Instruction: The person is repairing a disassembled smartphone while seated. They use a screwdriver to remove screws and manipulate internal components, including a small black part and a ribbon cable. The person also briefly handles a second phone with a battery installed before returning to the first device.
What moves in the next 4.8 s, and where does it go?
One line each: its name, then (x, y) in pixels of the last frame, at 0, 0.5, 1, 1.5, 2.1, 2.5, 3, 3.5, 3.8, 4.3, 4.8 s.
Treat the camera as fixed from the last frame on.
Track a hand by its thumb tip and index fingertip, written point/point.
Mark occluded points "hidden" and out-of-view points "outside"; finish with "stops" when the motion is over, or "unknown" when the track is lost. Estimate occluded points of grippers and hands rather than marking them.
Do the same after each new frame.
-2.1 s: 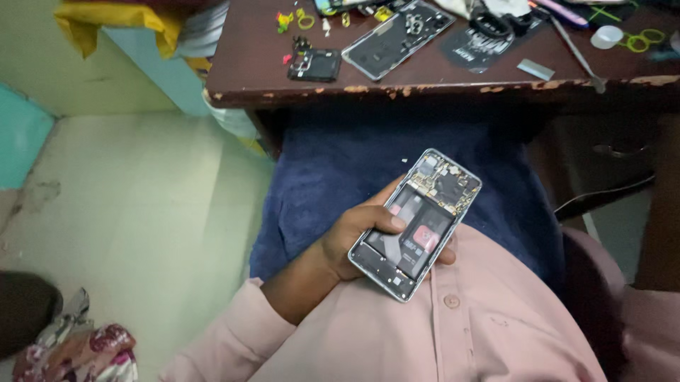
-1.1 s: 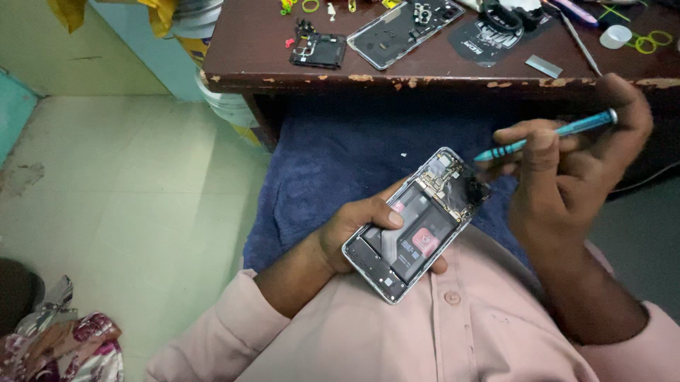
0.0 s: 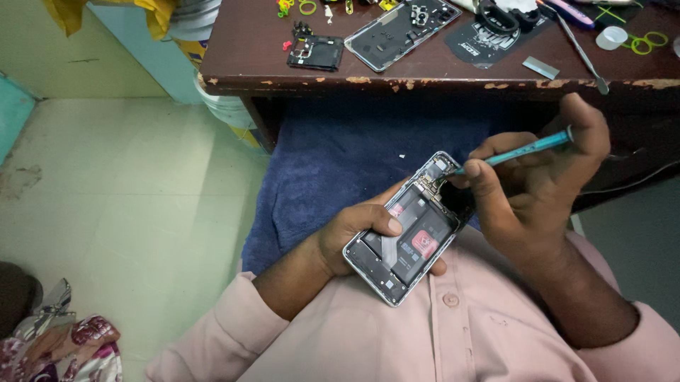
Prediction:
opened smartphone with exposed battery and board: (412, 229) (413, 226) (411, 224) (410, 222) (409, 222) (409, 224) (408, 224) (409, 225) (408, 225) (408, 227) (391, 209)
teal precision screwdriver: (512, 155) (500, 162) (501, 182) (493, 179) (491, 179) (491, 178) (488, 180) (487, 180) (479, 179) (479, 190) (464, 183)
left hand: (391, 225)/(443, 182) (391, 223)/(439, 181) (394, 208)/(439, 216) (395, 207)/(440, 220) (396, 208)/(439, 221) (396, 209)/(438, 225) (397, 209)/(437, 224) (398, 210)/(437, 226) (399, 209)/(438, 226) (397, 209)/(436, 215) (394, 202)/(413, 157)
right hand: (476, 156)/(563, 100) (504, 167)/(519, 130) (533, 181)/(513, 150) (518, 184)/(502, 135) (519, 175)/(501, 125) (519, 174)/(499, 124) (512, 177)/(495, 128) (512, 179)/(496, 136) (501, 188)/(489, 156) (498, 211)/(503, 196) (463, 199)/(463, 173)

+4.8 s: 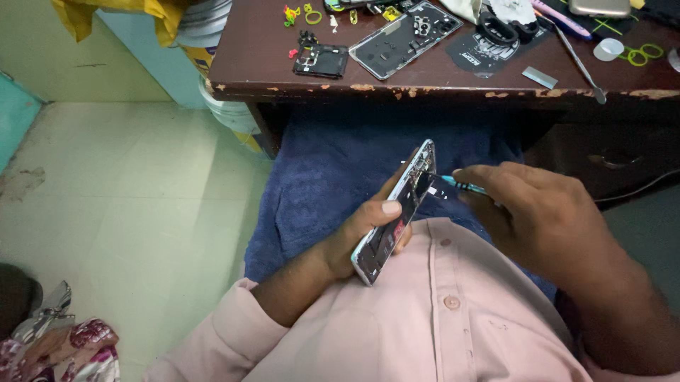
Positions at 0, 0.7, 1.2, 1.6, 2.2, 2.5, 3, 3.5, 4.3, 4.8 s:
opened smartphone with exposed battery and board: (395, 212) (401, 211) (398, 205) (401, 203) (352, 232) (344, 236) (349, 219) (377, 216) stops
teal precision screwdriver: (467, 188) (472, 192) (501, 180) (581, 144) (473, 167) (463, 146) (453, 49) (444, 51) (423, 43) (424, 31)
left hand: (399, 205)/(417, 163) (407, 222)/(414, 151) (392, 201)/(418, 168) (380, 195)/(428, 156) (374, 173)/(402, 183) (368, 165)/(401, 170) (307, 146)/(327, 142) (331, 156)/(386, 150) (336, 156)/(386, 155) (338, 157)/(387, 156)
right hand: (467, 204)/(467, 178) (465, 200)/(462, 188) (497, 180)/(512, 142) (606, 109)/(593, 99) (448, 177)/(445, 169) (440, 155)/(438, 146) (442, 58)/(438, 26) (435, 69)/(418, 33) (416, 60)/(413, 49) (417, 44)/(403, 30)

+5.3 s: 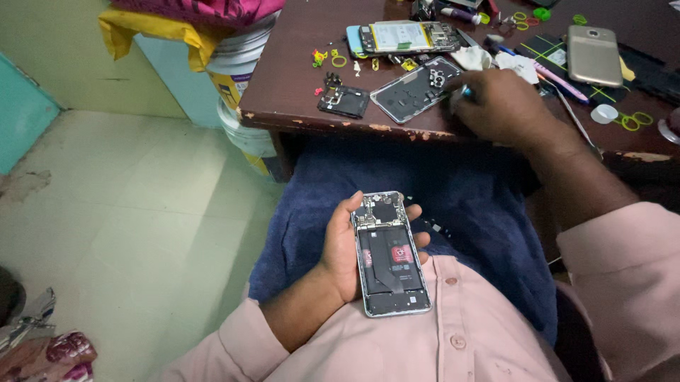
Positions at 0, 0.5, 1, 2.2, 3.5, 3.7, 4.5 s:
teal precision screwdriver: (466, 93) (455, 67) (480, 33) (530, 92) hidden hidden hidden
phone back cover: (416, 90) (416, 90) (416, 90) (416, 90) (426, 101) (432, 89) (443, 60)
silver camera lens bracket: (437, 79) (436, 77) hidden (429, 91) stops
right hand: (462, 105)/(451, 88) (440, 90)/(448, 69) (446, 53)/(455, 59) (509, 110)/(503, 91) (458, 123)/(425, 65) (466, 114)/(441, 61) (478, 95)/(460, 43)

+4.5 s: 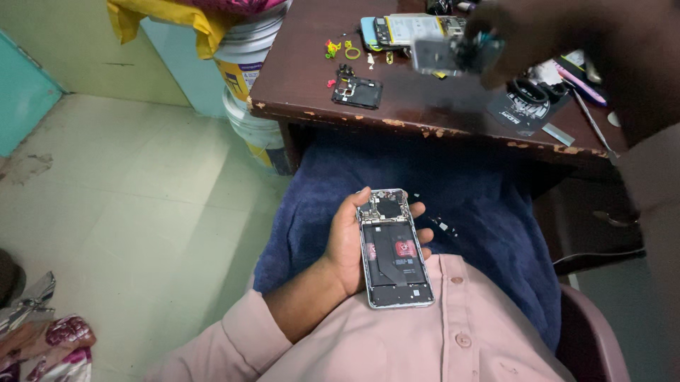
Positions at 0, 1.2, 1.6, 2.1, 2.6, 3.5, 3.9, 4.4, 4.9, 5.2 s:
opened smartphone with exposed battery and board: (394, 248) (395, 246) (395, 247) (398, 243) (414, 229) (432, 239) stops
teal precision screwdriver: hidden (467, 54) (466, 47) (493, 19) (522, 201) (528, 251) (527, 253) (526, 259) (525, 260) (532, 260)
phone back cover: (457, 56) (452, 103) stops
small black and silver phone component: hidden hidden hidden hidden (452, 194) (456, 234) stops
left hand: (366, 189)/(406, 194) (367, 187)/(406, 193) (367, 188)/(406, 193) (380, 194)/(414, 200) (426, 220)/(430, 205) (449, 242)/(447, 236) (446, 243)/(446, 237) (449, 248)/(449, 234) (449, 247)/(451, 229) (446, 243)/(451, 232)
right hand: (492, 93)/(475, 39) (458, 74)/(445, 53) (459, 63)/(454, 51) (477, 42)/(481, 25) (465, 202)/(471, 189) (470, 245)/(466, 233) (467, 246)/(465, 234) (465, 250)/(461, 236) (463, 255)/(464, 236) (463, 256)/(472, 236)

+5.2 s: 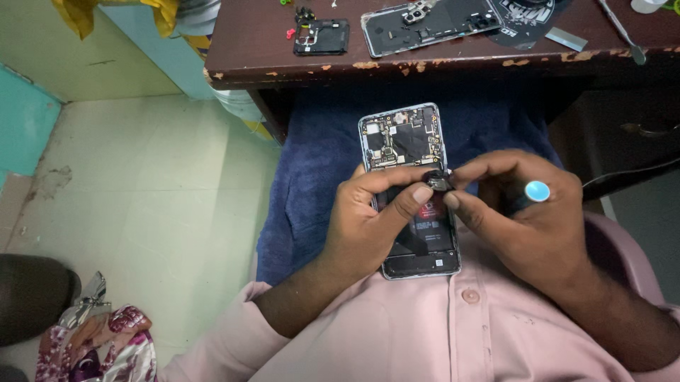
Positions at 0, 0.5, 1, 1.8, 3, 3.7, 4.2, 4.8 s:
teal precision screwdriver: (533, 194) (523, 203) (515, 201) (515, 201) (518, 195) (519, 201) stops
left hand: (426, 194)/(434, 179) (423, 194)/(429, 181) (428, 204)/(433, 182) (422, 194)/(430, 182) (433, 205)/(432, 190) (435, 209)/(434, 180) stops
right hand: (453, 203)/(460, 178) (443, 214)/(448, 190) (441, 216)/(445, 192) (438, 215)/(440, 182) (451, 199)/(446, 176) (449, 202)/(445, 181) stops

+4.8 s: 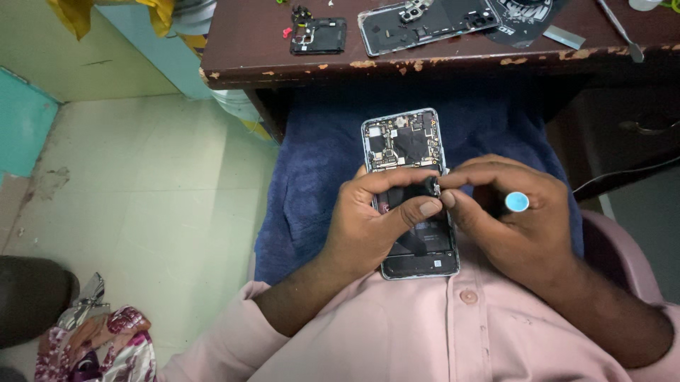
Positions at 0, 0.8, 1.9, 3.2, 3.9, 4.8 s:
opened smartphone with exposed battery and board: (410, 193) (417, 195) (417, 194) (418, 196) (419, 197) (423, 202)
teal precision screwdriver: (515, 203) (514, 195) (515, 192) (511, 185) (496, 217) (493, 217)

